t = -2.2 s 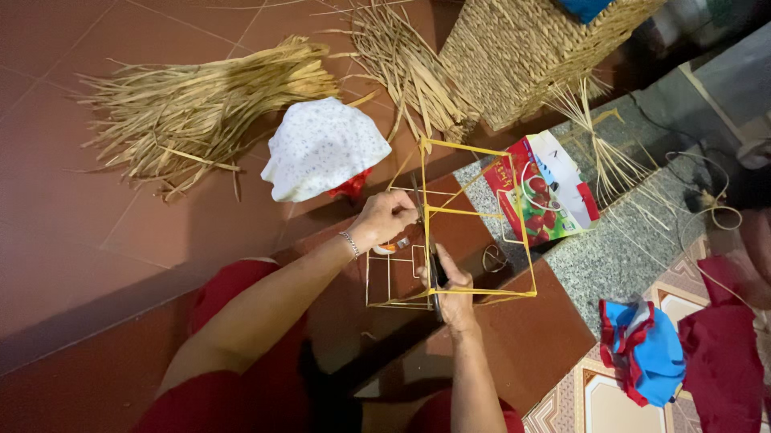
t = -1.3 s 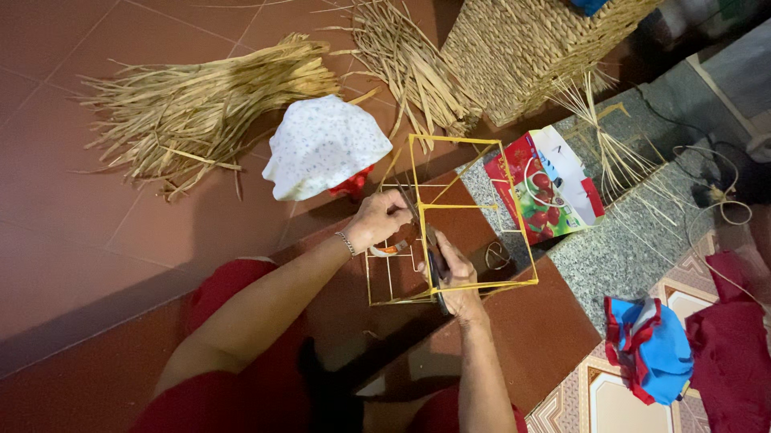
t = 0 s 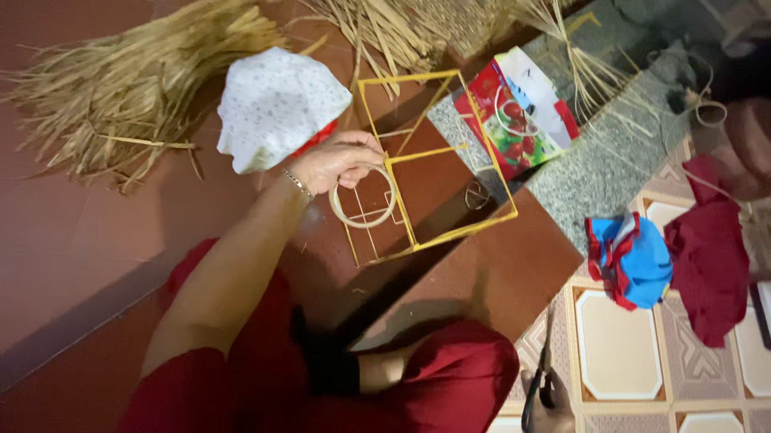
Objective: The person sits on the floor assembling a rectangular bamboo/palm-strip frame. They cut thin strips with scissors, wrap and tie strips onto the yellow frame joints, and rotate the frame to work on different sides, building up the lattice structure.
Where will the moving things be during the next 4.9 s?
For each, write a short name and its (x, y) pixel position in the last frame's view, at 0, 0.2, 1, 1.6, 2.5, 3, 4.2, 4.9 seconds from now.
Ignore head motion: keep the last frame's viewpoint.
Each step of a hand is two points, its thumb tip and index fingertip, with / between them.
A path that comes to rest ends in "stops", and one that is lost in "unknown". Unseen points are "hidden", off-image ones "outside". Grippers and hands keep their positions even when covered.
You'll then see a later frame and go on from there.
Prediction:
yellow rectangular wire frame: (422, 171) (420, 167) (396, 163) (373, 153) (385, 172) (386, 166) (378, 164) (389, 168)
roll of yellow tape: (364, 197) (348, 213) (372, 227) (333, 158) (350, 202) (387, 278) (383, 268) (333, 280)
left hand: (383, 159)/(377, 159) (366, 191)/(366, 191) (385, 201)/(384, 200) (332, 121)/(335, 125) (369, 178)/(368, 180) (383, 278)/(385, 277) (391, 274)/(391, 265) (346, 283)/(333, 284)
right hand: (525, 378)/(546, 375) (525, 383)/(543, 391) (520, 339)/(531, 339) (389, 262)/(393, 258) (440, 240)/(425, 240) (406, 292)/(407, 279) (424, 262)/(424, 266) (434, 264)/(442, 267)

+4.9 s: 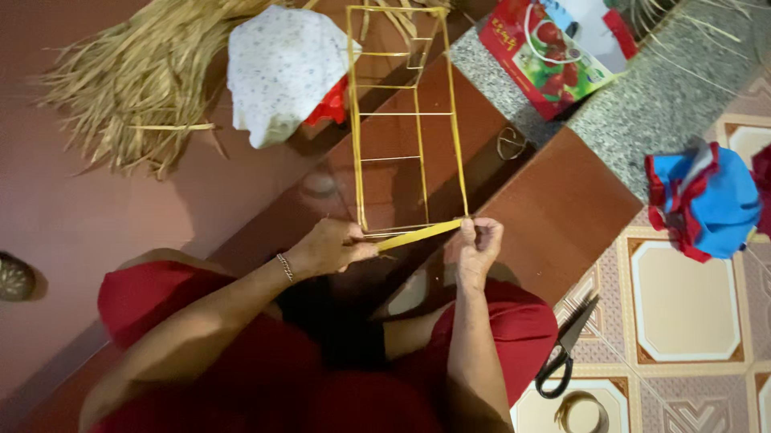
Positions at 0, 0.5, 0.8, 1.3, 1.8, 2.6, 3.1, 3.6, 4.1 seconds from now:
yellow rectangular wire frame: (407, 123) (405, 121) (405, 120) (406, 120) (406, 117) (411, 111) stops
black-handled scissors: (565, 349) (565, 349) (565, 349) (565, 349) (565, 349) (563, 343) (575, 338) (488, 316) (416, 285)
roll of yellow tape: (359, 247) (337, 229) (325, 220) (327, 217) (337, 214) hidden hidden hidden hidden
left hand: (371, 249)/(359, 250) (365, 231)/(353, 225) (359, 236)/(365, 224) (367, 231)/(369, 226) (377, 226)/(381, 219) (387, 215)/(390, 180) (391, 209)/(385, 203) (387, 211)/(385, 208) (388, 213)/(382, 212)
right hand: (466, 221)/(475, 223) (467, 222)/(477, 224) (464, 222)/(461, 218) (455, 221)/(456, 216) (483, 211)/(471, 195) (538, 355)/(563, 358) (556, 342)/(590, 345) (533, 323)/(475, 295) (432, 291)/(415, 277)

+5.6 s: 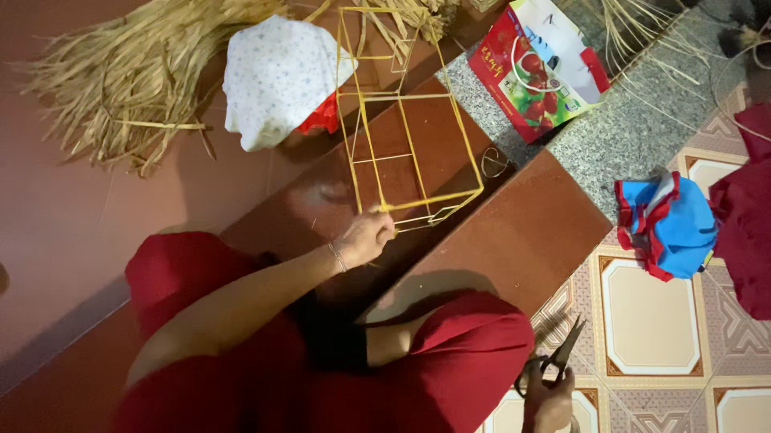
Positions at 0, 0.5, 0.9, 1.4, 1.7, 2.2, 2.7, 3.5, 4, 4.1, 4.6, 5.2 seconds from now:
yellow rectangular wire frame: (407, 120) (414, 180) (417, 166) (403, 132) (433, 141) (435, 134) (435, 134) (437, 130) (439, 135) stops
roll of yellow tape: hidden (386, 167) (373, 132) (346, 98) (356, 106) (423, 237) (423, 246) (434, 222) (353, 208) (344, 205) (330, 195) (314, 185)
left hand: (390, 229)/(388, 230) (414, 119)/(407, 119) (386, 76)/(376, 78) (347, 44)/(342, 51) (350, 64)/(349, 62) (421, 242)/(432, 232) (422, 278)/(436, 220) (435, 235)/(440, 216) (375, 219)/(369, 212) (367, 213)/(353, 203) (370, 189)/(364, 175) (376, 204)/(369, 198)
right hand: (533, 363)/(568, 367) (517, 362)/(536, 361) (470, 301)/(492, 263) (472, 219)/(461, 215) (489, 214)/(480, 205) (451, 253)/(458, 240) (468, 246)/(469, 249) (486, 219)/(494, 227) (493, 221)/(509, 228) (494, 220)/(511, 227) (495, 219)/(500, 216) (481, 214)/(484, 209)

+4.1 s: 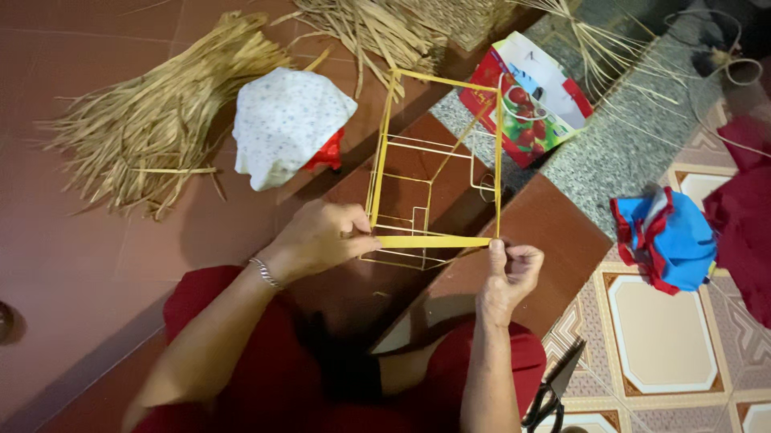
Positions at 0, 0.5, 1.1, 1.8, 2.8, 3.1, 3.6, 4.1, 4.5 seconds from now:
black-handled scissors: (553, 392) (553, 392) (553, 392) (553, 392) (552, 384) (552, 382) (575, 395) (503, 340) (432, 335)
roll of yellow tape: (352, 238) (337, 230) (322, 221) (360, 217) (362, 220) hidden hidden hidden hidden
left hand: (374, 245)/(360, 236) (375, 221)/(369, 208) (381, 235)/(374, 230) (411, 234)/(405, 231) (424, 234)/(419, 231) (423, 240)/(427, 213) (395, 234)/(404, 203) (394, 234)/(395, 231) (403, 235)/(391, 230)
right hand: (496, 244)/(512, 250) (496, 243)/(501, 240) (483, 239)/(485, 234) (509, 218)/(505, 208) (557, 332)/(558, 330) (518, 383)/(543, 377) (565, 375)/(584, 391) (522, 348)/(483, 332) (452, 361)/(430, 318)

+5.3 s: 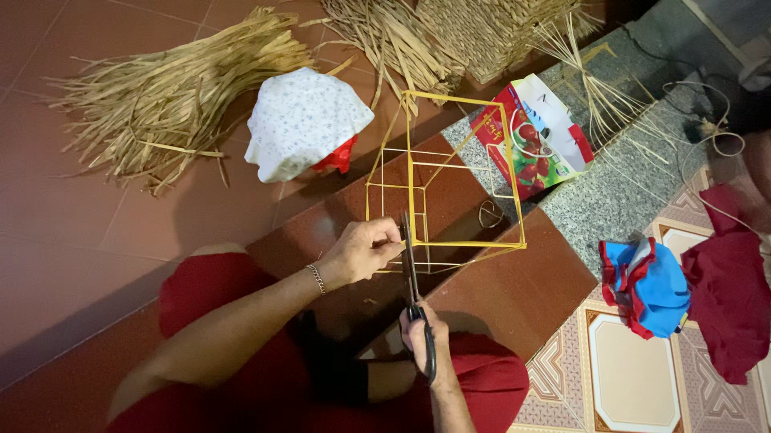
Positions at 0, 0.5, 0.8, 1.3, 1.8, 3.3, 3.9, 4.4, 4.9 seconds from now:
black-handled scissors: (414, 304) (451, 348) (552, 385) (531, 411) (537, 402) (557, 378) (557, 378) hidden hidden
roll of yellow tape: hidden hidden (392, 275) hidden hidden (382, 197) hidden hidden (356, 183)
left hand: (401, 248)/(393, 248) (393, 266)/(384, 261) (411, 262)/(405, 260) (383, 265)/(396, 264) (400, 257)/(408, 254) (366, 196)/(381, 175) (403, 170)/(392, 167) (402, 174)/(414, 172) (413, 178)/(411, 177)
right hand: (417, 318)/(407, 326) (438, 366)/(456, 324) (538, 385)/(561, 377) (523, 402)/(541, 415) (520, 396)/(531, 405) (479, 192)/(484, 198) (482, 179)/(494, 178) (482, 178)/(503, 181) (477, 184)/(478, 180)

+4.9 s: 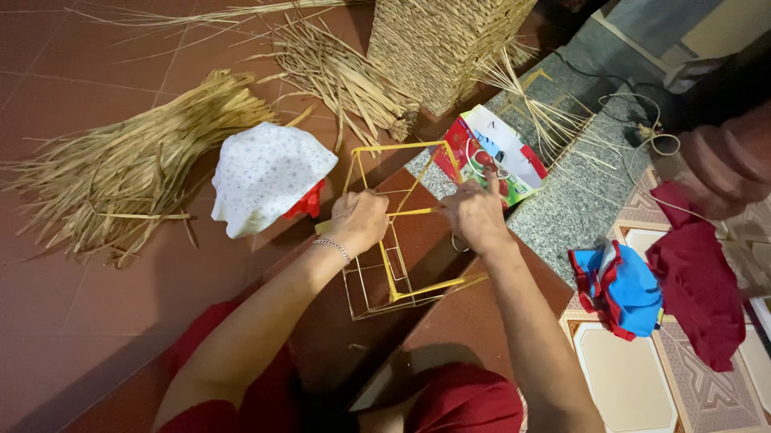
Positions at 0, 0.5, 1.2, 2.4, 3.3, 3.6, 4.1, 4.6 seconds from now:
yellow rectangular wire frame: (407, 229) (408, 229) (417, 214) (421, 218) stops
black-handled scissors: hidden hidden outside (441, 315) (410, 265) (416, 266) (542, 347) outside
roll of yellow tape: (325, 227) hidden hidden (360, 243) (365, 251) (363, 259) (381, 249) (355, 269)
left hand: (381, 216)/(379, 215) (392, 215)/(380, 216) (390, 199)/(377, 200) (386, 218)/(382, 218) (388, 223)/(387, 222) (383, 242)/(382, 239) (390, 218)/(390, 220) (376, 245)/(377, 247)
right hand: (443, 213)/(444, 209) (442, 206)/(444, 192) outside (517, 330)/(459, 345) (434, 250)/(438, 282) (438, 265)/(437, 284) (573, 368)/(536, 352) (549, 419)/outside

